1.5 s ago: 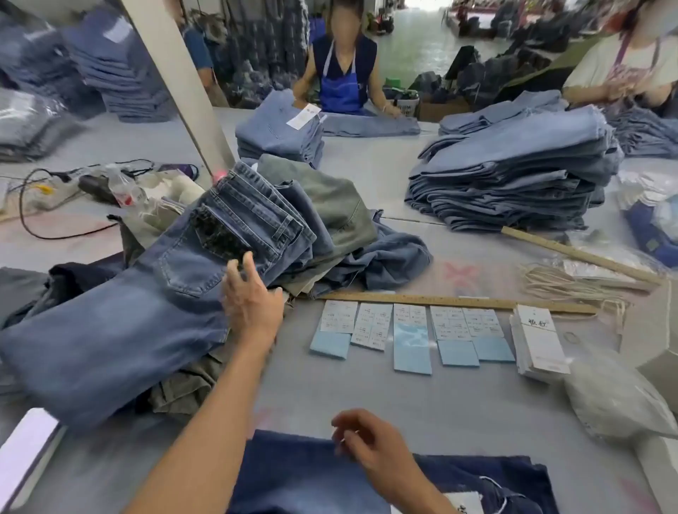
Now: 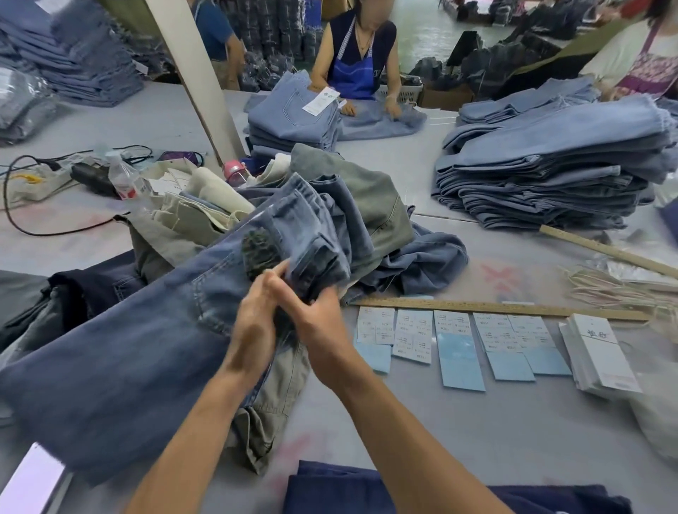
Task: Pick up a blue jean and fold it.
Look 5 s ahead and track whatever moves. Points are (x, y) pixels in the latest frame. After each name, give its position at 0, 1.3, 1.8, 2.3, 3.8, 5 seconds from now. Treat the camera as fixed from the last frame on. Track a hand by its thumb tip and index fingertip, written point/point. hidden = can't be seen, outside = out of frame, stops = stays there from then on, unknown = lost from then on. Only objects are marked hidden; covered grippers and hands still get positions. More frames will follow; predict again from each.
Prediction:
blue jeans with camouflage pocket flap: (180, 329) hidden hidden outside outside outside
white hang tags with black lettering: hidden hidden (554, 507) (554, 507) (554, 507) outside

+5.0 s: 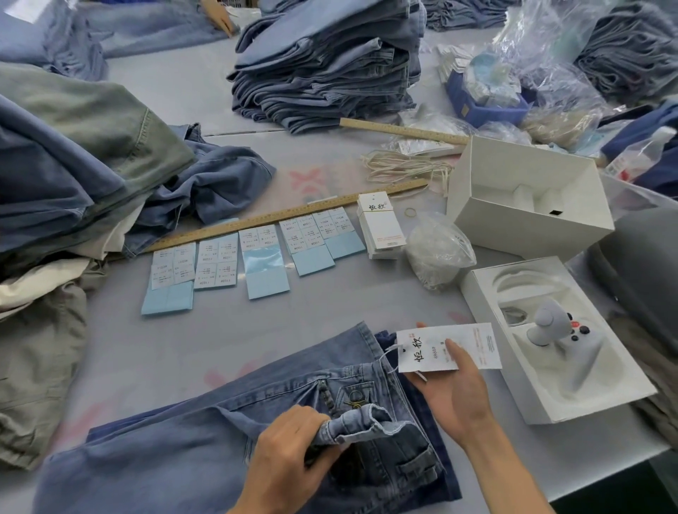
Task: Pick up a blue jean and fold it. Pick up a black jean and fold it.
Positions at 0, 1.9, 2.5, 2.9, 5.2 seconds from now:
blue jeans with camouflage pocket flap: (238, 440) (138, 434) stops
black jeans with white stitching: outside outside outside outside (226, 464)
white hang tags with black lettering: (447, 348) (369, 358) hidden hidden hidden

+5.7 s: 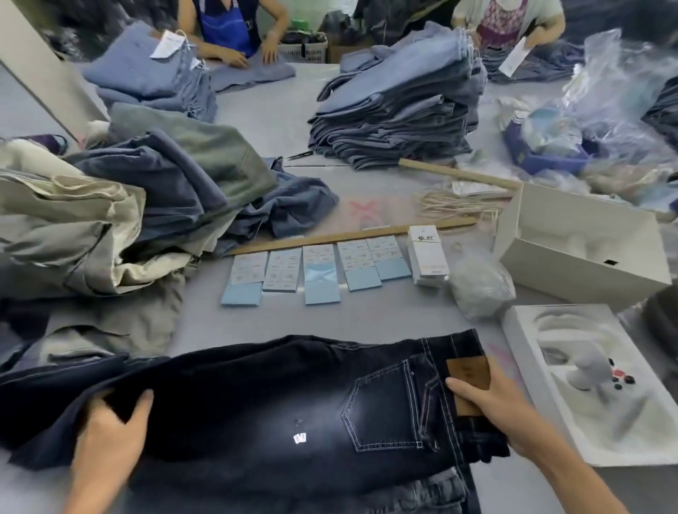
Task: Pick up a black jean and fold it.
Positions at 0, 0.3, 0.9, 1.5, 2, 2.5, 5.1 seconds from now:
black jeans with white stitching: (265, 424) (226, 383) (256, 416) (217, 417) (201, 433) (212, 422) (263, 421)
right hand: (447, 383)/(453, 363) (486, 351)/(485, 324) (437, 357)/(439, 336) (320, 356)/(324, 325) (227, 376)/(220, 360) (293, 351)/(289, 349) (515, 375)/(514, 341)

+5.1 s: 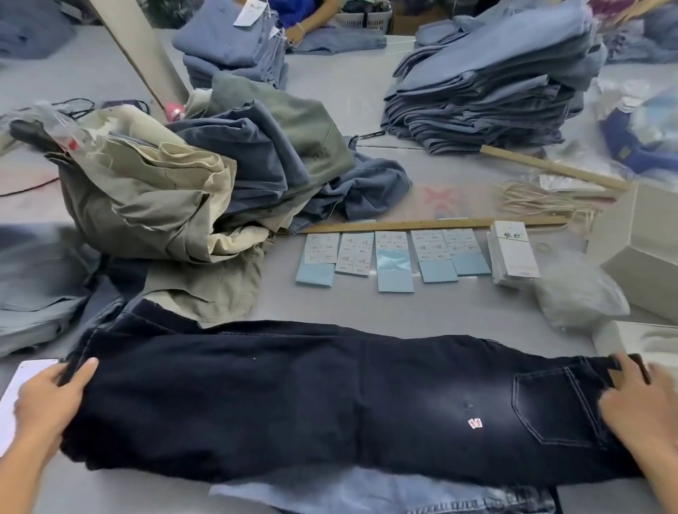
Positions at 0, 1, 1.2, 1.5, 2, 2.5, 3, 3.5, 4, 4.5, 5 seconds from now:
black jeans with white stitching: (344, 403) (306, 397) (312, 392) (304, 385) (318, 390) (335, 388) (324, 386) (408, 396) (416, 403) (434, 395) (431, 409)
left hand: (93, 362)/(85, 373) (118, 348)/(106, 339) (133, 330)/(119, 318) (79, 307)/(71, 304) (121, 298)/(120, 316) (126, 337)/(115, 335) (109, 356)/(116, 318) (369, 382)/(357, 360) (274, 351)/(251, 337) (270, 365)/(257, 361) (273, 396)/(260, 394)
right hand: (615, 397)/(617, 360) (254, 346)/(255, 322) (248, 334)/(249, 326) (244, 332)/(242, 328) (265, 328)/(278, 322) (278, 325)/(281, 302) (327, 386)/(320, 363) (418, 410)/(410, 395) (589, 454)/(602, 478) (663, 401)/(666, 399) (566, 380)/(551, 369)

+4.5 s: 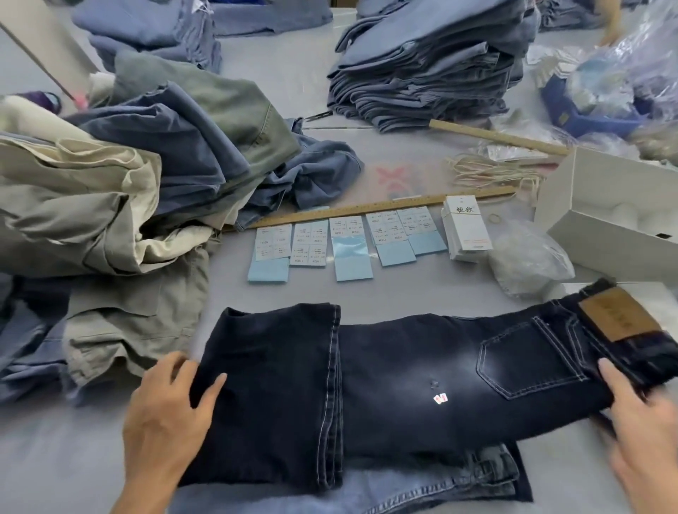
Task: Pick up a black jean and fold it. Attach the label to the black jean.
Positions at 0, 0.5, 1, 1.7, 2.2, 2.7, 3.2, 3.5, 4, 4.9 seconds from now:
black jeans with white stitching: (397, 387) (393, 404) (325, 418) (324, 417) (327, 414) (329, 411) (323, 408) (323, 407) (324, 424) (327, 425)
left hand: (221, 381)/(205, 378) (232, 410)/(218, 410) (253, 396)/(236, 379) (241, 409)/(205, 402) unknown
right hand: (611, 361)/(613, 357) (517, 365)/(505, 351) (286, 456)/(281, 409) (395, 369)/(406, 365) unknown

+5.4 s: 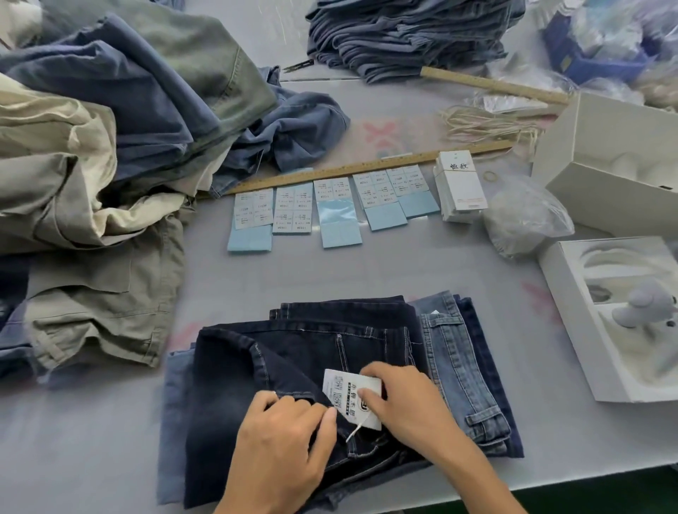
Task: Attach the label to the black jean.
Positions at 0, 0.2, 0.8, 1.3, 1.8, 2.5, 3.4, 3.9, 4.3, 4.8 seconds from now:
white label with blue logo and QR codes: (352, 399) (358, 359) (364, 411) (340, 380) (333, 402) (328, 402) (334, 392) (338, 379) (353, 401) (311, 361)
left hand: (326, 402)/(317, 429) (322, 397)/(319, 428) (334, 412)/(342, 412) (317, 375)/(328, 363) (337, 452)/(342, 388) (334, 459)/(341, 383) (333, 421)/(344, 390) (318, 402)/(323, 388) (320, 409)/(324, 397) (294, 376)/(298, 374)
right hand: (358, 384)/(358, 365) (376, 367)/(374, 360) (392, 398)/(387, 400) (368, 371)/(365, 371) (348, 353)/(346, 350) (341, 348)/(338, 345) (349, 351)/(347, 349) (359, 369)/(354, 350) (373, 396)/(365, 386) (347, 365)/(340, 378)

